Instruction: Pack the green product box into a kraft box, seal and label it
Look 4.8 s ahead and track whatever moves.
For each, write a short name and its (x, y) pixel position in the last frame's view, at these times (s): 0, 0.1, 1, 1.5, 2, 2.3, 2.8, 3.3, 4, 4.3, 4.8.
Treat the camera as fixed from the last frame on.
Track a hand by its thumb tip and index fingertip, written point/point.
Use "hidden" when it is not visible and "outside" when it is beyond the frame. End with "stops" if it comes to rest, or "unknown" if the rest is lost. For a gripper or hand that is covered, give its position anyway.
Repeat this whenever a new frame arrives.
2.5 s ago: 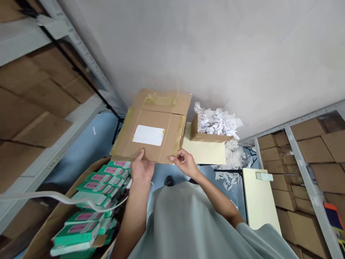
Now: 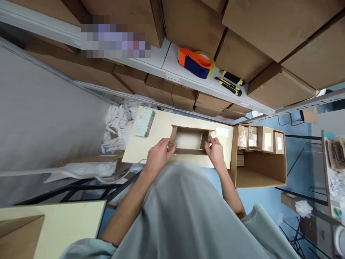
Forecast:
small kraft cardboard box: (190, 140) (191, 141) (192, 141) (184, 139) (183, 140) (183, 137) stops
orange and blue tape dispenser: (196, 63) (196, 63) (196, 63) (196, 63) (196, 63) (196, 63) (194, 58) (180, 120) (170, 148) (172, 150) (177, 154)
left hand: (174, 146)/(172, 146) (179, 148)/(177, 146) (183, 139)/(182, 138) (176, 134)/(175, 133) (177, 136)/(175, 136) (182, 99)/(186, 99) (186, 86)/(191, 86) (172, 141)/(174, 137) (145, 145)/(154, 136) (153, 148)/(158, 148) (160, 148)/(163, 150)

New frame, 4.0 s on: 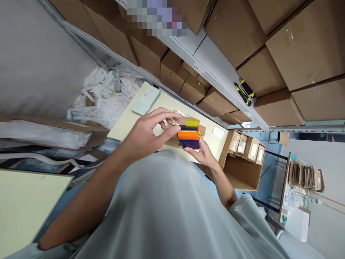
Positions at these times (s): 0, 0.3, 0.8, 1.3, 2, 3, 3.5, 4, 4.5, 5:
orange and blue tape dispenser: (189, 135) (190, 137) (190, 143) (192, 145) (197, 143) (190, 132) (189, 131) (193, 131) (222, 140) (209, 139)
left hand: (178, 126)/(182, 120) (183, 130)/(182, 131) (184, 132)/(183, 135) (183, 134)/(179, 136) (164, 127)/(163, 131) (162, 122)/(160, 124) (167, 124)/(165, 123) stops
right hand: (183, 149)/(183, 137) (185, 153)/(186, 139) (186, 157)/(188, 147) unknown

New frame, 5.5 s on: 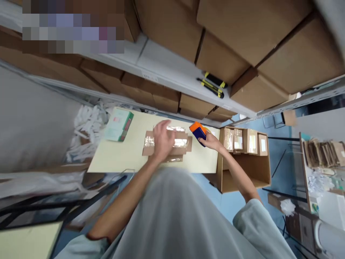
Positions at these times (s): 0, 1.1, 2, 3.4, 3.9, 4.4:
small kraft cardboard box: (170, 144) (165, 144) (168, 145) (169, 141) (169, 142) (168, 151)
orange and blue tape dispenser: (198, 133) (170, 64) stops
left hand: (171, 130)/(170, 122) (142, 144)/(137, 136) (163, 142)/(146, 137) unknown
right hand: (198, 138)/(200, 136) (184, 125)/(189, 114) (180, 141)/(191, 139) (188, 139)/(188, 140) unknown

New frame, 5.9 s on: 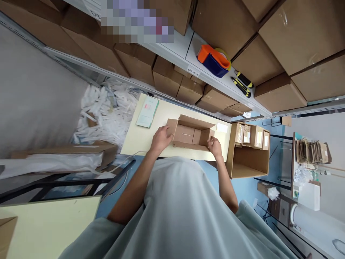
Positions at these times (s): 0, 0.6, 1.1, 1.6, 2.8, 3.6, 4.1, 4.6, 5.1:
small kraft cardboard box: (191, 134) (193, 132) (139, 167) outside outside outside stops
left hand: (171, 134)/(169, 127) (164, 135)/(163, 126) (99, 224)/(84, 219) outside unknown
right hand: (208, 140)/(210, 137) (213, 139)/(215, 141) (168, 154)/(173, 150) outside/(64, 233) outside outside outside unknown

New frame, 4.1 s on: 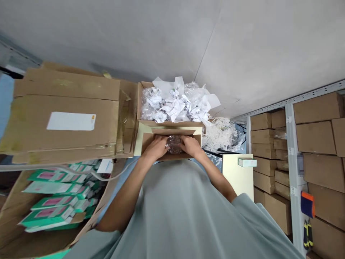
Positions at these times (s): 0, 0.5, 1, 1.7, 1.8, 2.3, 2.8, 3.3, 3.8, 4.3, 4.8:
small kraft cardboard box: (172, 145) (172, 145) (172, 145) (172, 145) (172, 145) (172, 145) (172, 145) (172, 145) (172, 145) (176, 142) (180, 146)
crumpled white paper piece: hidden hidden hidden hidden hidden hidden hidden (203, 120) (184, 145) (178, 146) (183, 150)
left hand: (167, 147)/(170, 140) (176, 105)/(177, 100) (198, 98)/(199, 87) (193, 98)/(195, 90) (192, 98)/(195, 90) (194, 98)/(195, 90) (198, 100)/(200, 86) (191, 128)/(193, 120) (178, 143)/(179, 143) (156, 146)/(153, 137) (154, 151)/(153, 151)
right hand: (179, 145)/(179, 141) (212, 98)/(216, 94) (208, 100)/(205, 98) (204, 97)/(202, 97) (205, 98)/(202, 98) (213, 100)/(210, 100) (217, 109)/(219, 104) (207, 123)/(204, 123) (191, 142)/(189, 143) (197, 143)/(196, 140) (205, 153)/(205, 155)

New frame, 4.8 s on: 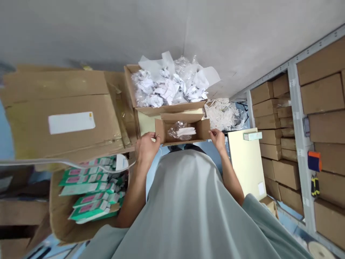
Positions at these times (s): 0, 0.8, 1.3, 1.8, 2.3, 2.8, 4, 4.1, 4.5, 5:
small kraft cardboard box: (182, 129) (247, 161) (255, 165) (257, 165) (257, 165) (257, 165) (259, 164) (258, 165) (257, 165) (221, 140)
green product box: (252, 136) (252, 136) (252, 136) (252, 136) (268, 139) (266, 168) (257, 164) (257, 164) (255, 164) (216, 139)
crumpled clear plastic wrap: (178, 130) (246, 159) (253, 162) (251, 164) (251, 164) (251, 164) (256, 167) (256, 168) (254, 168) (214, 147)
crumpled white paper piece: (187, 132) (255, 166) (264, 169) (267, 166) (267, 166) hidden hidden hidden hidden hidden
left hand: (158, 136)/(157, 137) (240, 151)/(237, 151) (252, 153)/(249, 152) (253, 144)/(251, 132) (262, 143)/(263, 135) (261, 160)/(266, 161) (254, 150)/(251, 150) (254, 151)/(251, 150) (252, 152)/(249, 152) (204, 137)/(204, 137)
right hand: (209, 131)/(208, 133) (263, 178)/(256, 179) (264, 182)/(259, 183) (273, 186)/(266, 186) (287, 183)/(280, 183) (267, 179)/(273, 172) (261, 183)/(257, 185) (261, 181)/(257, 182) (261, 182)/(258, 181) (237, 150)/(234, 150)

